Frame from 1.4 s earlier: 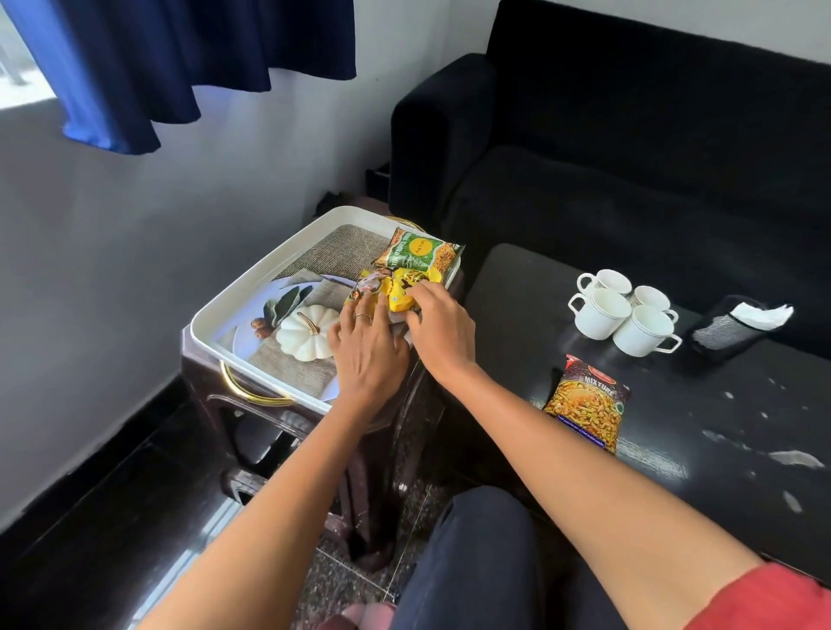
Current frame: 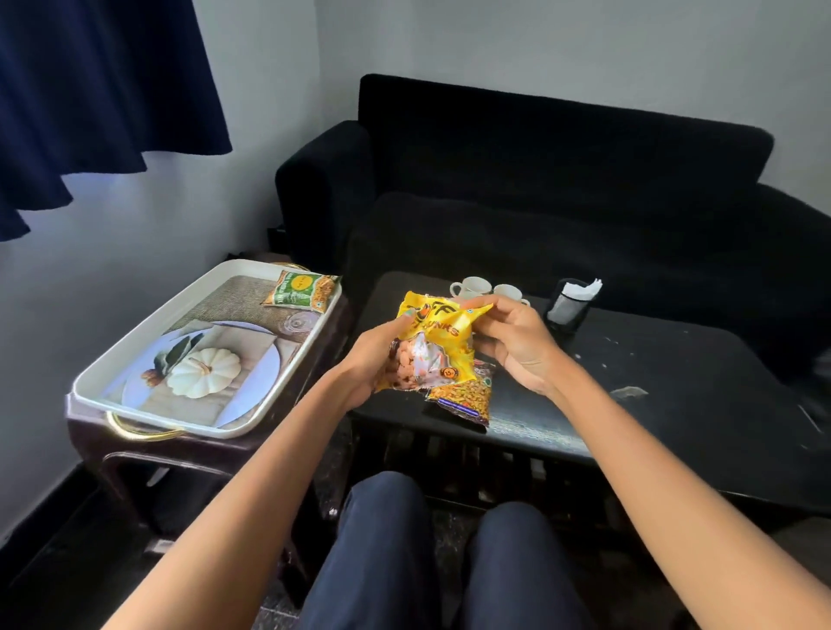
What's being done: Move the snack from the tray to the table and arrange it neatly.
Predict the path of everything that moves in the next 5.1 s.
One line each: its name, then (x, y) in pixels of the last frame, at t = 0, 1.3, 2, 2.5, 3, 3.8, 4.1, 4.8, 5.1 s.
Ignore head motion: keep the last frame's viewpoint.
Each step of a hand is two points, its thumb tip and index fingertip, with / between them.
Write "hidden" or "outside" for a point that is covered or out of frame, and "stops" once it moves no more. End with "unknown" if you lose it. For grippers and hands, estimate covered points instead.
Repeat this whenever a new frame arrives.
yellow Zoff soya chunks packet: (432, 343) (471, 339) (484, 368) (494, 366) (508, 368) (546, 383) (550, 390) (531, 405) (528, 395)
brown and orange Mixture packet: (465, 395) (465, 395) (465, 395) (465, 395) (465, 395) (465, 395) (465, 395) (465, 395) (460, 378)
left hand: (412, 315)/(428, 341) (425, 291)/(443, 316) (476, 298)/(476, 313) (506, 303)/(504, 316) (538, 315)/(531, 312) (523, 384)/(521, 398) (522, 382)/(521, 390) (481, 394)/(485, 366) (482, 401)/(481, 367)
right hand: (468, 321)/(461, 307) (516, 355)/(505, 356) (520, 373)/(515, 372) (519, 384)/(533, 355) (513, 373)/(526, 369) (542, 386)/(540, 377) (536, 397)/(549, 389) (532, 409)/(535, 389) (510, 410)/(523, 382)

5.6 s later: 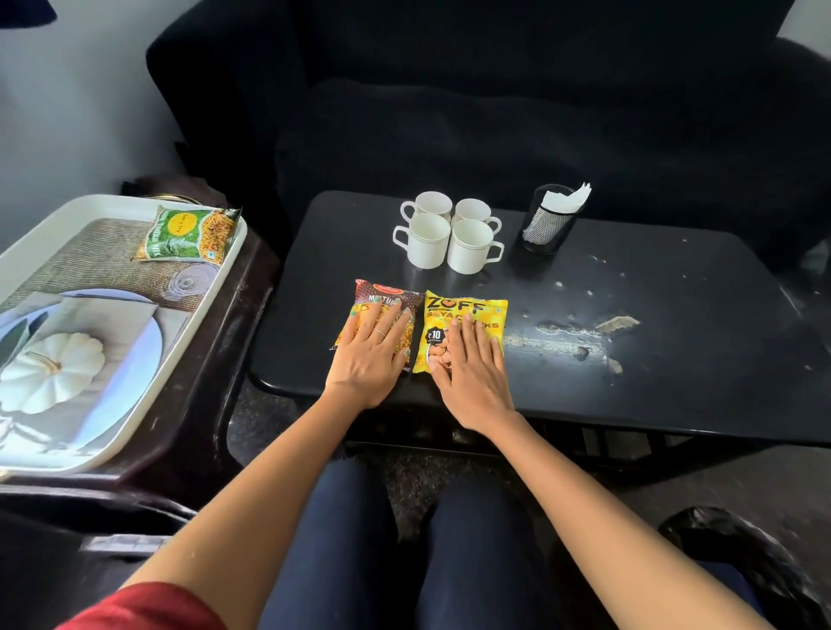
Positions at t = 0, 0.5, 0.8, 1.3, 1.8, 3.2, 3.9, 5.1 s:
green snack packet: (188, 235) (188, 235) (188, 235) (188, 235) (183, 235) (366, 255) (514, 315) (561, 336)
left hand: (406, 344)/(405, 303) (382, 320)/(378, 274) (293, 281)/(279, 234) (225, 290)/(174, 269) (228, 291)/(174, 271) (346, 257)/(363, 259) (487, 283)/(471, 268) (547, 333)/(530, 346)
right hand: (434, 355)/(458, 316) (419, 340)/(434, 290) (333, 294)/(337, 244) (194, 255)/(198, 210) (196, 259)/(201, 223) (398, 289)/(425, 261) (539, 322)/(543, 294) (572, 355)/(582, 340)

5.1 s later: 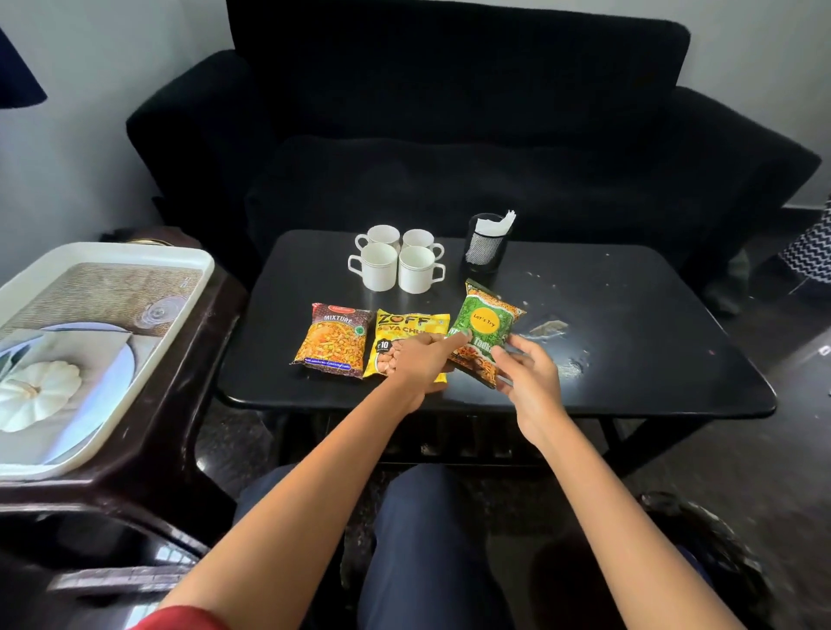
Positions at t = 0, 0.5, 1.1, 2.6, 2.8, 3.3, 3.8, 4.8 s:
green snack packet: (483, 333) (485, 357) (482, 351) (469, 336) stops
left hand: (468, 329)/(459, 343) (447, 348)/(451, 347) (435, 358)/(430, 326) (382, 336)/(370, 306) (381, 334)/(369, 303) (406, 341)/(396, 308) (413, 331)/(405, 298) (415, 333)/(412, 315)
right hand: (493, 347)/(502, 335) (503, 362)/(510, 348) (483, 363)/(488, 341) (394, 340)/(408, 311) (397, 334)/(413, 304) (428, 339)/(453, 309) (429, 319)/(444, 302) (441, 327)/(439, 311)

